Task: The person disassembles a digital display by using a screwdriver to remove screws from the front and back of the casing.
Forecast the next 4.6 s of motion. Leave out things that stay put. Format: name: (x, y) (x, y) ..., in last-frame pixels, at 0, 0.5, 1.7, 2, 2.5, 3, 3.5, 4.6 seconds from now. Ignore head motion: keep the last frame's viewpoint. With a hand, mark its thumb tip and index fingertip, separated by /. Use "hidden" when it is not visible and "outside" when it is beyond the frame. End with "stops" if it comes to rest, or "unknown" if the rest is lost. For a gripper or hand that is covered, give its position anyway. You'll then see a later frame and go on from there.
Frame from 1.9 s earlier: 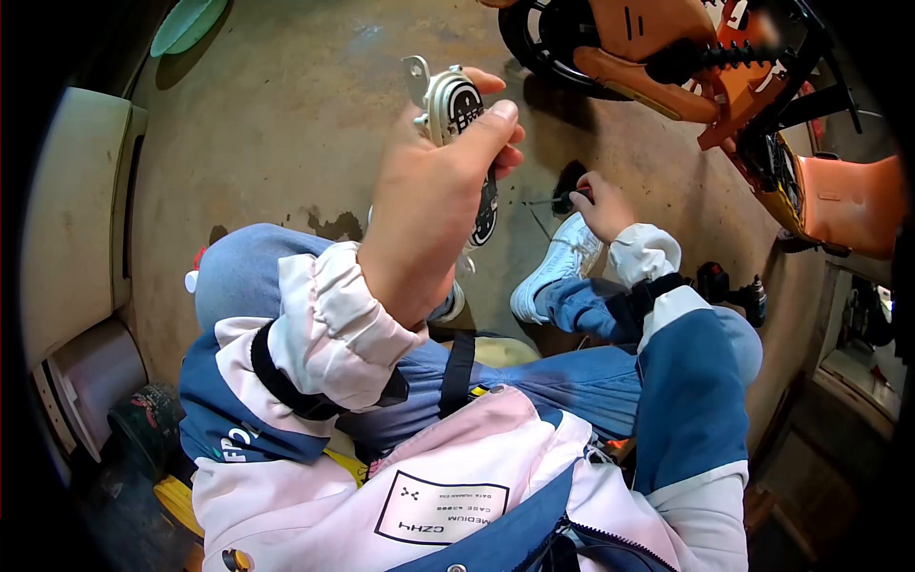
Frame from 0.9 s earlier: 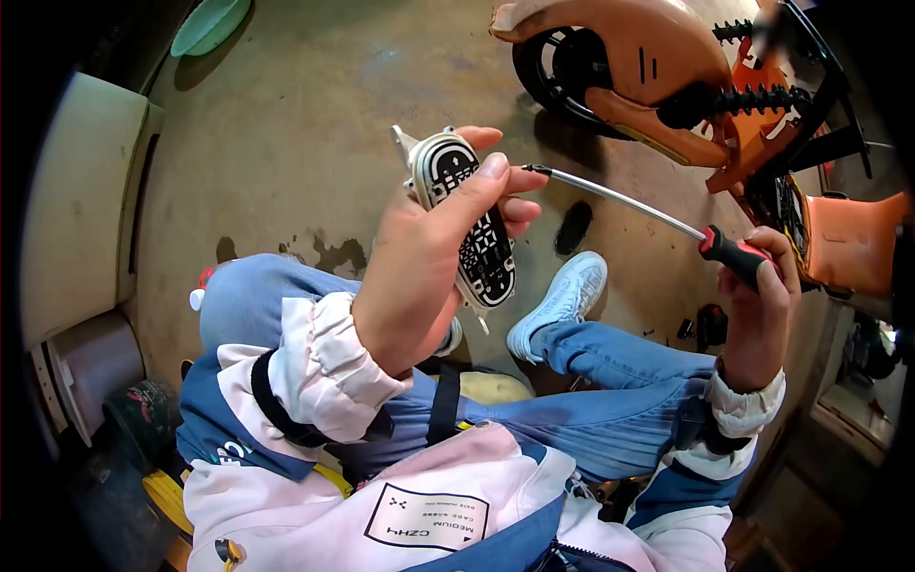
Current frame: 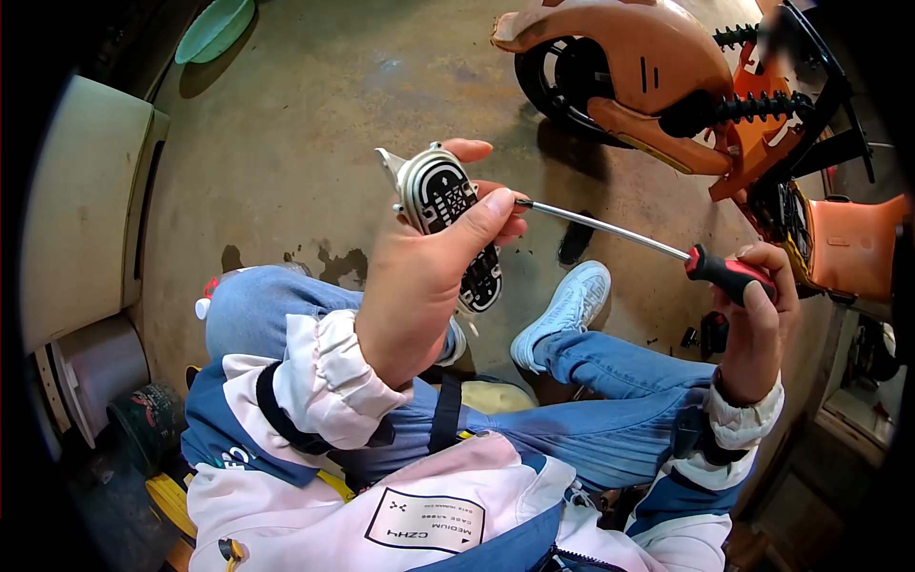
oval digital display with white casing: (452, 226) hidden (453, 230) (459, 225) (482, 209) (478, 204) (461, 223) (430, 206)
black oval display cover: (576, 240) (576, 240) (576, 240) (576, 240) (576, 239) (573, 239) (555, 154) (465, 262)
red and black screwdriver: (693, 260) (689, 260) (681, 177) (611, 217) (588, 239) (585, 233) (589, 147) (662, 290)
right hand: (754, 285)/(742, 250) (750, 286)/(748, 245) (673, 171)/(682, 151) (609, 218)/(612, 208) (584, 242)/(594, 234) (584, 236)/(589, 227) (578, 155)/(584, 135) (571, 277)/(618, 239)

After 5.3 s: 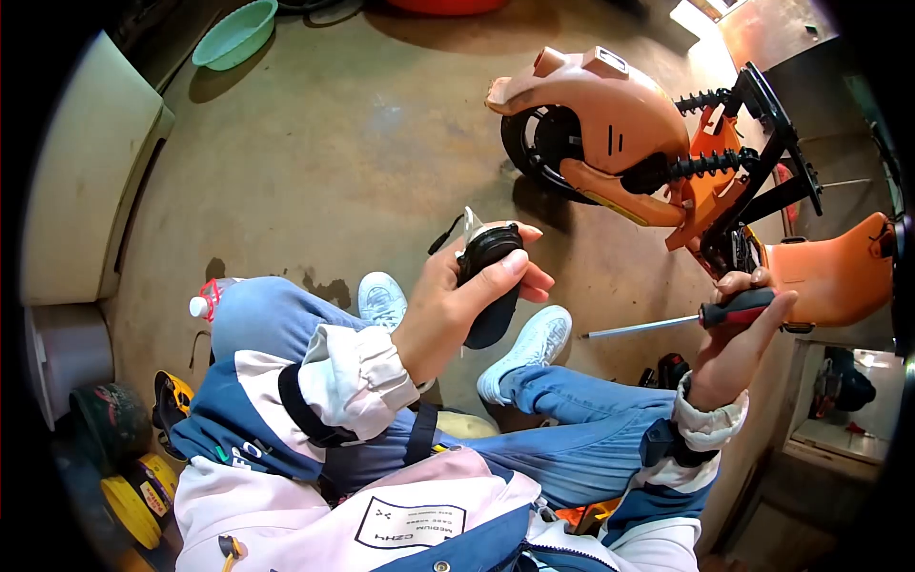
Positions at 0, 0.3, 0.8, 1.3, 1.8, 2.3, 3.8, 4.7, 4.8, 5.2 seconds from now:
black oval display cover: (492, 286) (508, 266) (518, 253) (513, 241) (498, 236) (492, 234) (498, 239) stops
red and black screwdriver: (705, 316) (691, 280) (681, 284) (672, 281) (655, 272) (648, 275) (640, 281) stops
small black screw: hidden (542, 227) (527, 233) (516, 228) (499, 217) (494, 218) stops
left hand: (518, 247)/(531, 234) (524, 250)/(529, 227) (533, 253)/(533, 221) (533, 258)/(528, 217) (522, 254)/(515, 203) stops
right hand: (794, 295)/(754, 271) (772, 295)/(741, 271) (763, 299)/(735, 274) (755, 301)/(728, 273) (738, 294)/(713, 255) (721, 289)/(702, 254) (709, 291)/(688, 270) (708, 291)/(685, 271) (702, 287)/(682, 255) (712, 292)/(686, 266)

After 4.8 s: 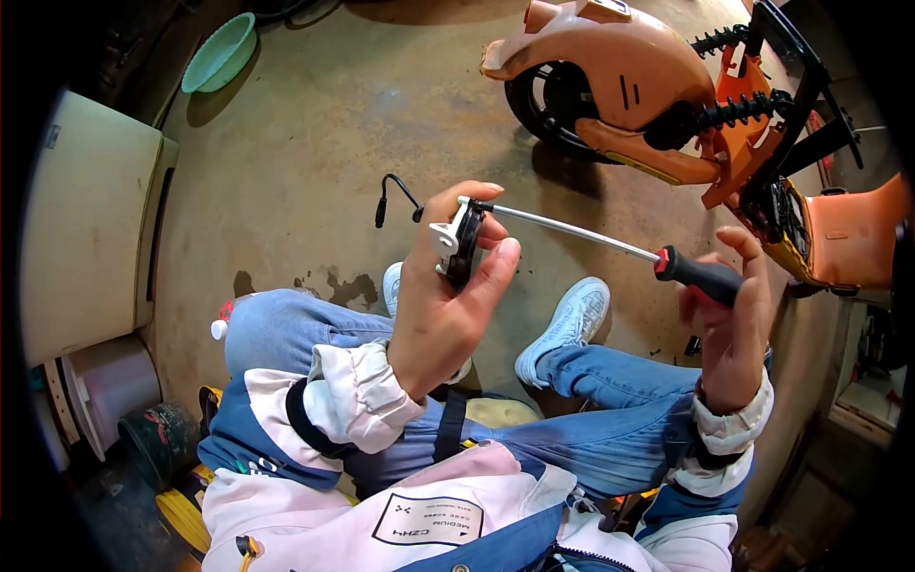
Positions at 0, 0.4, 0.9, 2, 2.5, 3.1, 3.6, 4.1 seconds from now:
right hand: (741, 278)/(717, 230) (753, 284)/(722, 244) (747, 283)/(720, 234) (754, 288)/(737, 227) (750, 289)/(728, 241) (753, 286)/(719, 252) (743, 291)/(720, 246) (723, 304)/(705, 258)

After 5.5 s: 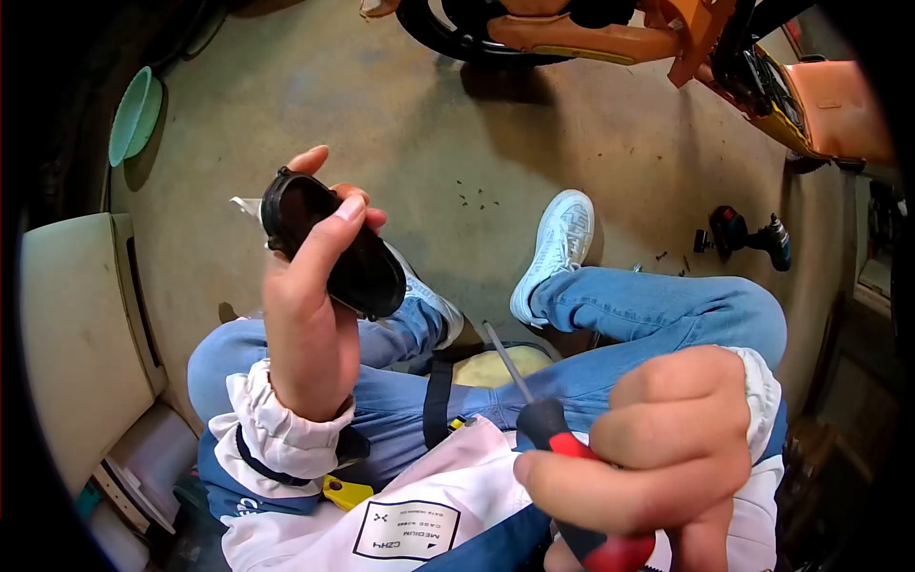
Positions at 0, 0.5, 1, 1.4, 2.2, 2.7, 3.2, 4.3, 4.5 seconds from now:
oval digital display with white casing: (262, 217) (264, 222) (283, 228) (288, 227) (280, 230) (259, 209) (253, 212) (246, 220) (243, 220)
red and black screwdriver: (540, 419) (539, 432) (505, 181) (511, 196) (638, 127) (687, 130) (677, 134) (664, 137) (656, 136)
small black screw: hidden hidden hidden (385, 274) (324, 217) (364, 190) (328, 207) (317, 210) (312, 205)
left hand: (348, 200)/(326, 150) (355, 215)/(337, 162) (348, 218)/(335, 162) (350, 227)/(339, 170) (341, 215)/(331, 165) (322, 200)/(344, 140) (332, 207)/(344, 143) (326, 204)/(327, 148) (326, 204)/(322, 149)
right hand: (532, 536)/outside (548, 516)/(556, 521) (507, 182)/(508, 160) (513, 194)/(514, 176) (759, 100)/(717, 62) (800, 106)/(748, 65) (794, 102)/(744, 64) (792, 111)/(732, 63) (790, 114)/(730, 64)

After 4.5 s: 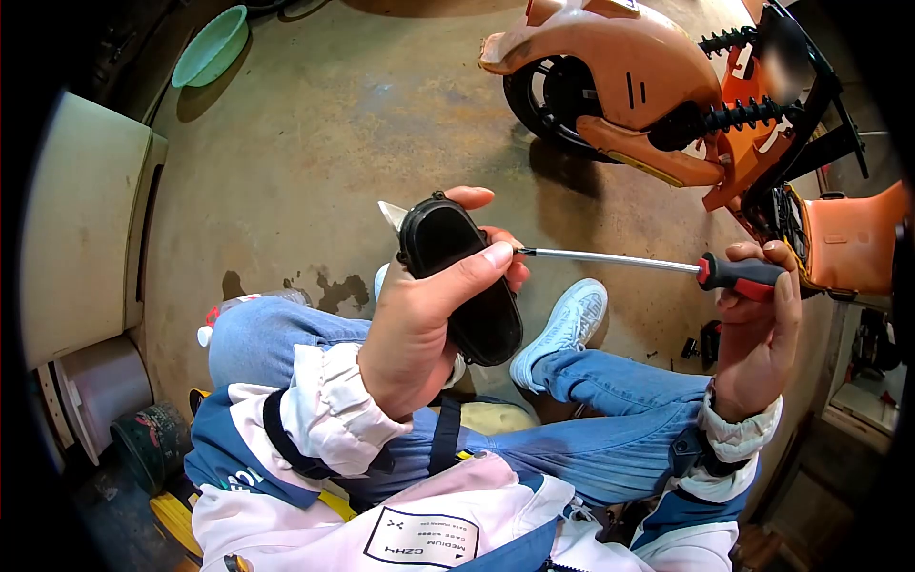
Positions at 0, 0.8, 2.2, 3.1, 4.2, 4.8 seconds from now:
oval digital display with white casing: (395, 220) (386, 221) (439, 240) (447, 243) (440, 235) (437, 230)
black oval display cover: (460, 280) (453, 276) (461, 250) (465, 252) (455, 244) (455, 242)
red and black screwdriver: (705, 270) (694, 273) (681, 292) (676, 295) (648, 294) (644, 291)
small black screw: (519, 250) (509, 244) (457, 272) (457, 279) (454, 266) (456, 265)
left hand: (503, 247)/(481, 194) (492, 238)/(469, 192) (507, 265)/(489, 196) (514, 274)/(492, 196) (495, 260)/(473, 192) (489, 267)/(472, 196)
right hand: (791, 274)/(766, 234) (784, 287)/(764, 244) (780, 311)/(744, 257) (776, 316)/(737, 264) (743, 292)/(706, 259) (738, 298)/(712, 229)

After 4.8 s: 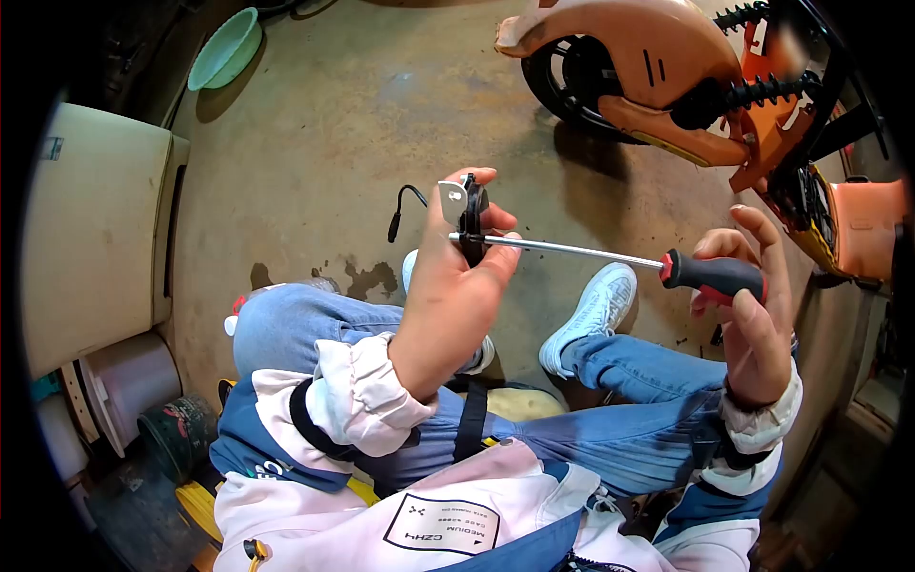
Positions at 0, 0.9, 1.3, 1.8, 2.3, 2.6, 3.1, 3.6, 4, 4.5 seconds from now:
left hand: (510, 246)/(490, 174) (513, 249)/(496, 179) (516, 249)/(499, 180) (516, 250)/(500, 180) (514, 248)/(497, 180) (517, 251)/(502, 183) (515, 249)/(500, 181) (513, 246)/(499, 182) (514, 248)/(501, 183) (514, 250)/(504, 188)
right hand: (765, 273)/(737, 204) (759, 273)/(736, 217) (761, 270)/(732, 228) (763, 267)/(733, 224) (751, 270)/(729, 220) (775, 275)/(735, 242) (743, 269)/(726, 234) (751, 268)/(725, 232) (766, 269)/(728, 239) (759, 286)/(731, 247)

